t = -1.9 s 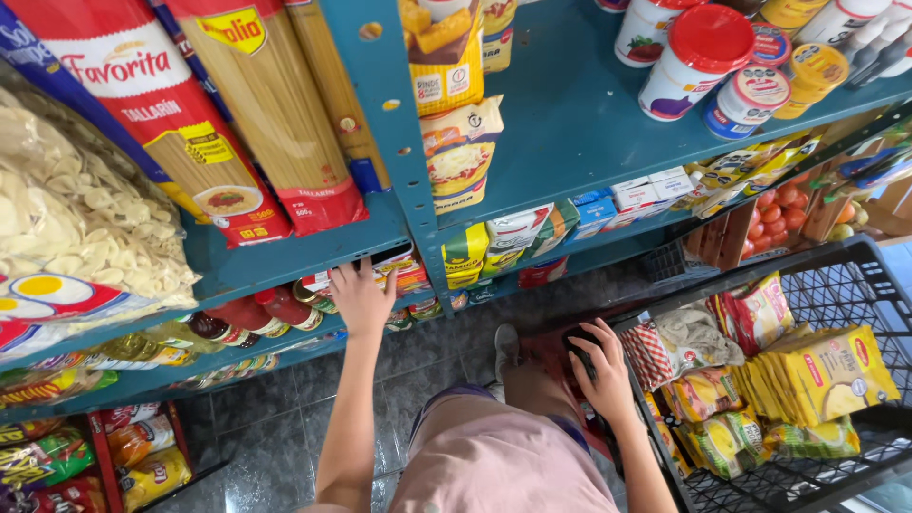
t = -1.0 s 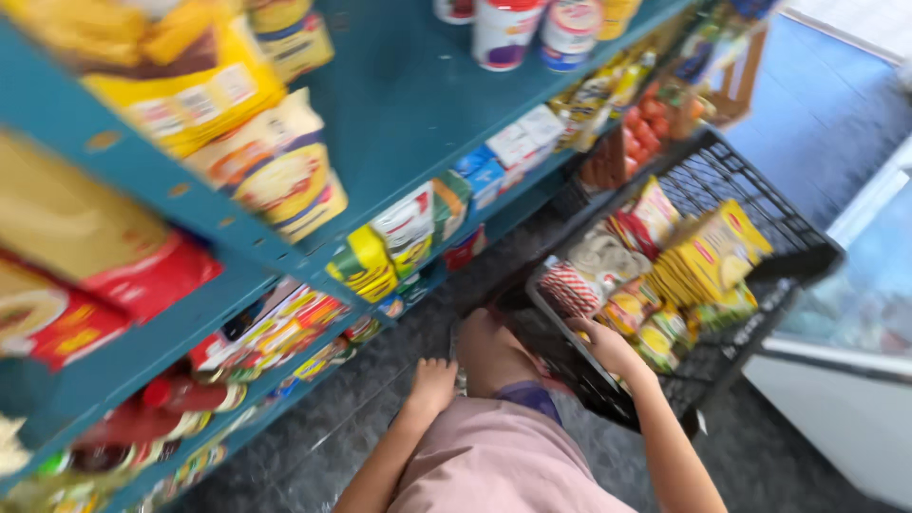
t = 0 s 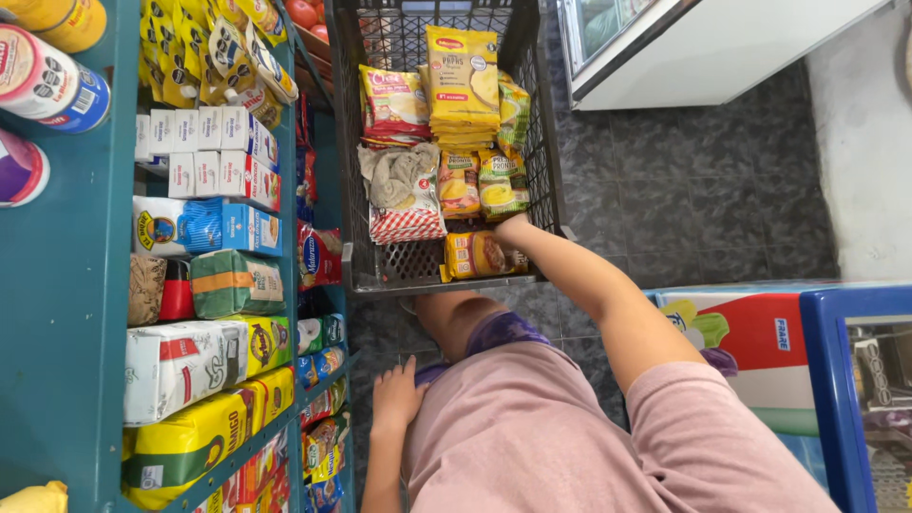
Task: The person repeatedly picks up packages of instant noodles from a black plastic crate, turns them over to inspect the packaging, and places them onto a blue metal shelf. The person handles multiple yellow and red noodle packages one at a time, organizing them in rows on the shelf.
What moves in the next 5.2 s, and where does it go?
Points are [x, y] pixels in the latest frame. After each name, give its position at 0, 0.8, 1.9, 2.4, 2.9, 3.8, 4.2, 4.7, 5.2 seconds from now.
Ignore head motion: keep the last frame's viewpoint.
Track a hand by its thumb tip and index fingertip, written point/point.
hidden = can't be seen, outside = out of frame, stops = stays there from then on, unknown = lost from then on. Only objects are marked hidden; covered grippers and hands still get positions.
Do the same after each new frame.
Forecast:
large yellow Presto Pronta bag: [483, 255] [477, 257] [467, 232] [432, 167] [399, 91] [376, 86] [408, 51] [390, 55] [373, 59]
left hand: [429, 390]/[413, 363] [425, 391]/[409, 365] [468, 275]/[447, 220] [451, 174]/[430, 156] [386, 90]/[350, 93] [360, 117]/[365, 104] [430, 118]/[370, 83] [437, 121]/[352, 79] [426, 125]/[344, 93]
right hand: [509, 221]/[490, 223] [511, 256]/[512, 246] [456, 247]/[436, 225] [443, 111]/[439, 84] [432, 172]/[434, 115] [451, 143]/[430, 132] [447, 158]/[472, 110] [441, 175]/[449, 124] [446, 160]/[444, 119]

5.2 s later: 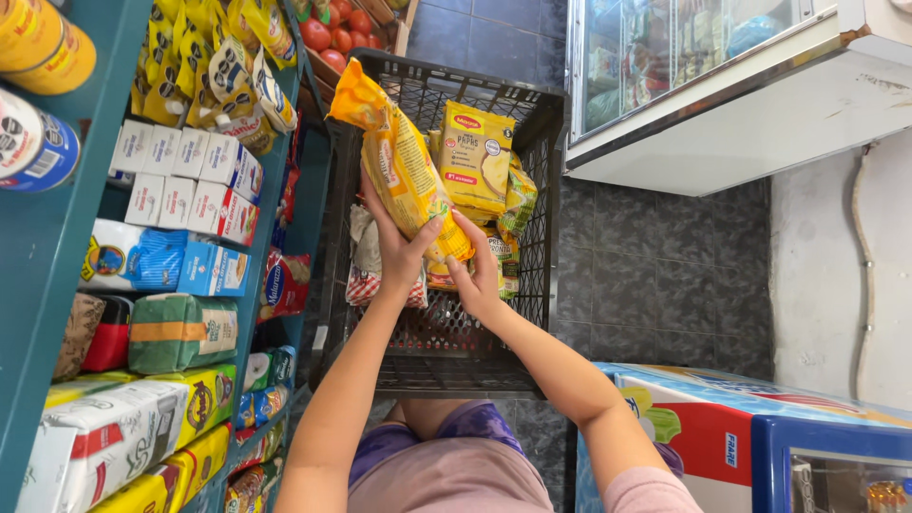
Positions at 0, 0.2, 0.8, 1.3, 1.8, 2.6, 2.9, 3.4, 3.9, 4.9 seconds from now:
large yellow Presto Pronta bag: [402, 164] [398, 162] [396, 164] [399, 166] [402, 169] [480, 241] [485, 247] [468, 221] [459, 232] [465, 249]
left hand: [440, 224]/[359, 174] [440, 221]/[359, 172] [441, 221]/[358, 175] [444, 224]/[362, 175] [447, 226]/[363, 177] [453, 273]/[501, 253] [454, 252]/[490, 228] [461, 216]/[455, 206] [453, 203]/[451, 208] [453, 231]/[467, 227]
right hand: [455, 263]/[460, 220] [454, 261]/[458, 220] [458, 259]/[458, 219] [468, 261]/[463, 221] [474, 259]/[463, 222] [529, 194]/[499, 194] [538, 200]/[516, 194] [480, 206]/[474, 212] [483, 204]/[485, 221] [472, 221]/[475, 219]

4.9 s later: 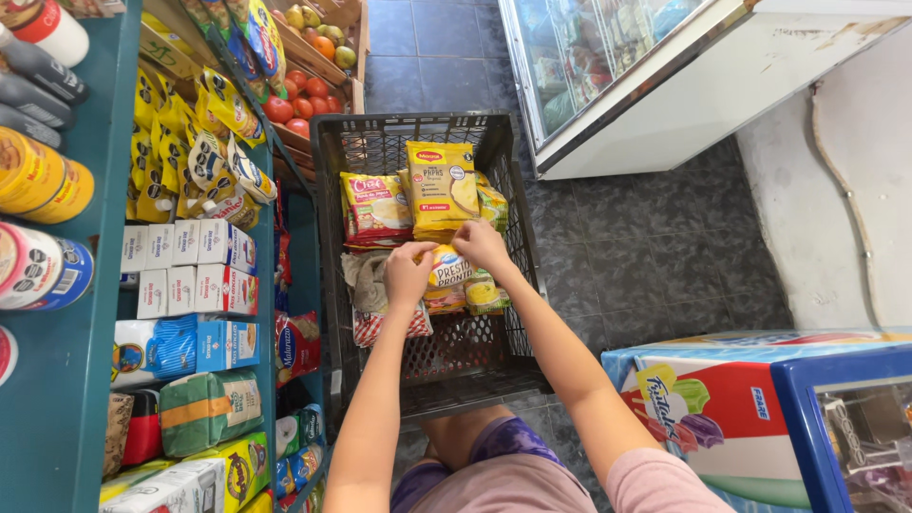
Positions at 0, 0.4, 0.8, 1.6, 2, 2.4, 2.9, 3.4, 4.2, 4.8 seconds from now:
large yellow Presto Pronta bag: [447, 271] [442, 272] [441, 257] [389, 287] [214, 457] outside hidden hidden hidden hidden
left hand: [432, 258]/[444, 251] [422, 258]/[439, 252] [434, 265]/[430, 241] [397, 285]/[367, 265] [196, 466]/[154, 462] outside outside unknown
right hand: [448, 245]/[452, 242] [453, 266]/[442, 240] [438, 285]/[424, 238] [403, 325]/[383, 253] [249, 457]/[213, 399] outside unknown

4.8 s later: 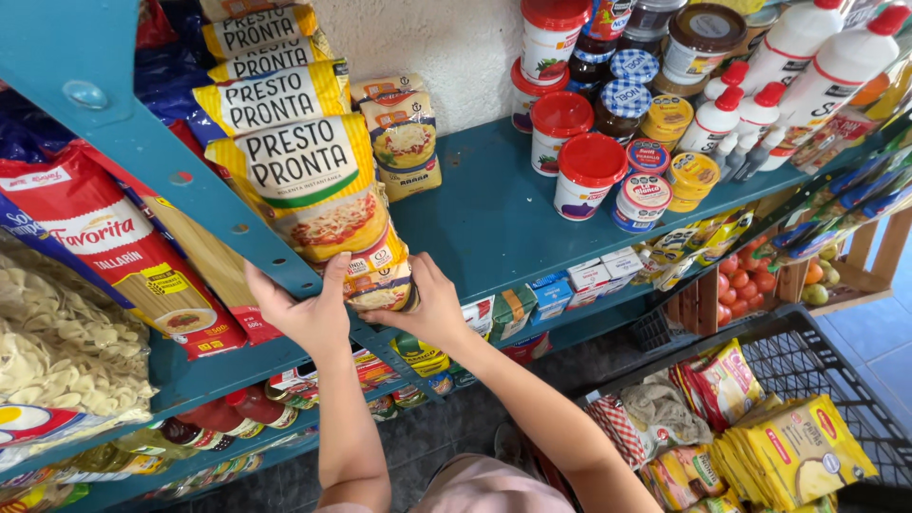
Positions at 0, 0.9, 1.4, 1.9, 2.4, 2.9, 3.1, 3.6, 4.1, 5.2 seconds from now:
large yellow Presto Pronta bag: [316, 202] [320, 197] [313, 195] [365, 214] hidden hidden hidden hidden hidden hidden
small green and yellow Presto Pronta packet: [812, 507] [812, 507] [812, 507] [812, 507] [812, 507] [812, 507] [812, 507] [812, 507] outside outside
left hand: [346, 255]/[244, 245] [350, 259]/[232, 277] [383, 270]/[353, 234] [450, 316]/[404, 292] [620, 486]/[635, 471] [623, 506]/[631, 485] [623, 507]/[630, 483] [620, 504]/[629, 483] [621, 503]/[629, 482] [688, 498]/outside
right hand: [366, 324]/[399, 272] [398, 306]/[402, 245] [388, 264]/[387, 209] [525, 383]/[515, 364] outside outside outside outside outside outside

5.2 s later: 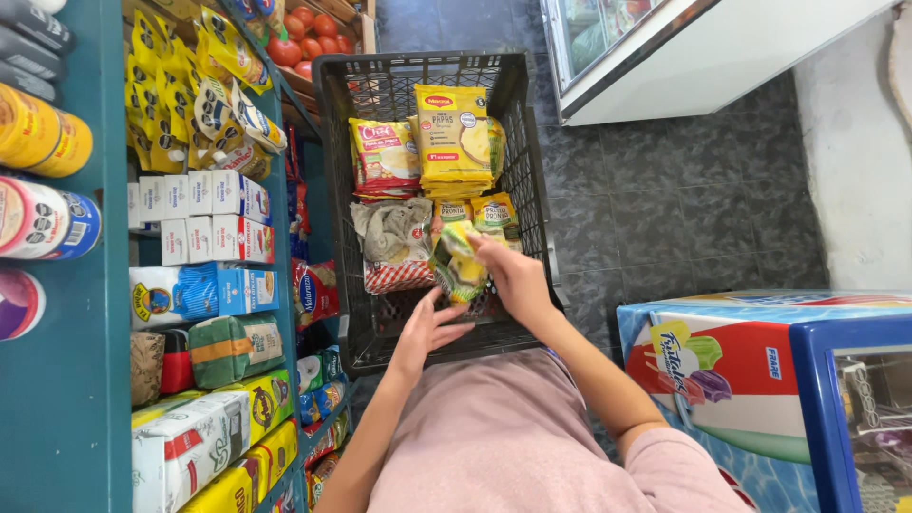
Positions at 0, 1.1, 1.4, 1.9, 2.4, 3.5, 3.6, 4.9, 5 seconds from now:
small green and yellow Presto Pronta packet: [462, 261] [434, 286] [424, 294] [429, 279] [431, 271] [419, 294] [421, 295] [385, 298] [385, 299]
left hand: [424, 306]/[446, 297] [415, 291]/[390, 249] [396, 261]/[394, 248] [388, 285]/[374, 249] [417, 280]/[361, 232] [443, 348]/[365, 267] [449, 353]/[366, 268] [429, 322]/[294, 313] [425, 321]/[287, 316]
right hand: [480, 266]/[476, 269] [434, 323]/[428, 280] [450, 356]/[428, 297] [474, 291]/[455, 266] [489, 283]/[429, 285] [462, 337]/[454, 351] [463, 339]/[454, 355] [436, 345]/[428, 345] [437, 348]/[427, 342]

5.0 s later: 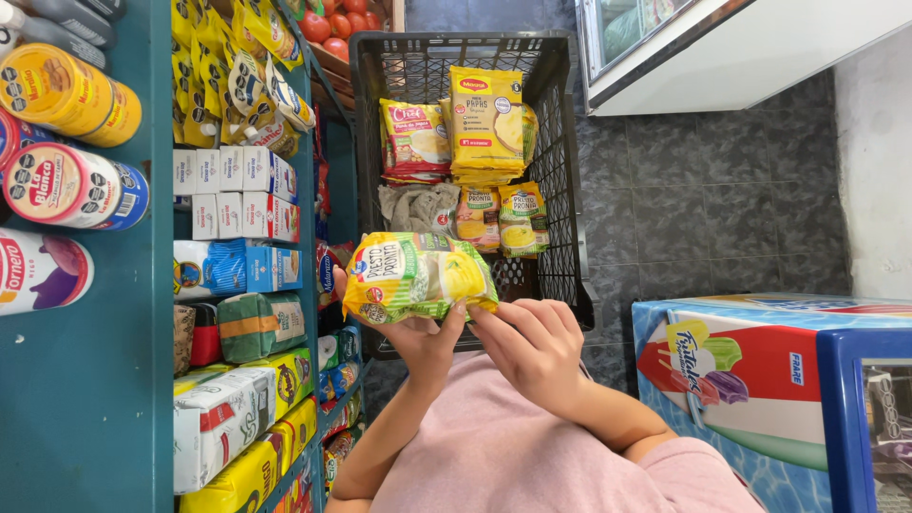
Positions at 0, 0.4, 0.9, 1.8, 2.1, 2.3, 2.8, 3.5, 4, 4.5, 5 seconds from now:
small green and yellow Presto Pronta packet: [420, 278] [416, 276] [417, 273] [435, 284] [454, 309] [432, 312] [263, 326] outside outside outside outside
left hand: [468, 301]/[331, 289] [462, 296]/[335, 287] [455, 300]/[349, 281] [461, 333]/[373, 228] [452, 356]/[426, 245] [426, 365]/[422, 268] [294, 328]/[244, 293] outside outside [60, 481]/outside [39, 512]/outside
right hand: [482, 328]/[474, 321] [473, 338]/[469, 311] [469, 348]/[476, 310] [505, 290]/[490, 269] [429, 251]/[410, 257] [394, 266]/[390, 270] [240, 348]/[252, 324] outside outside outside outside

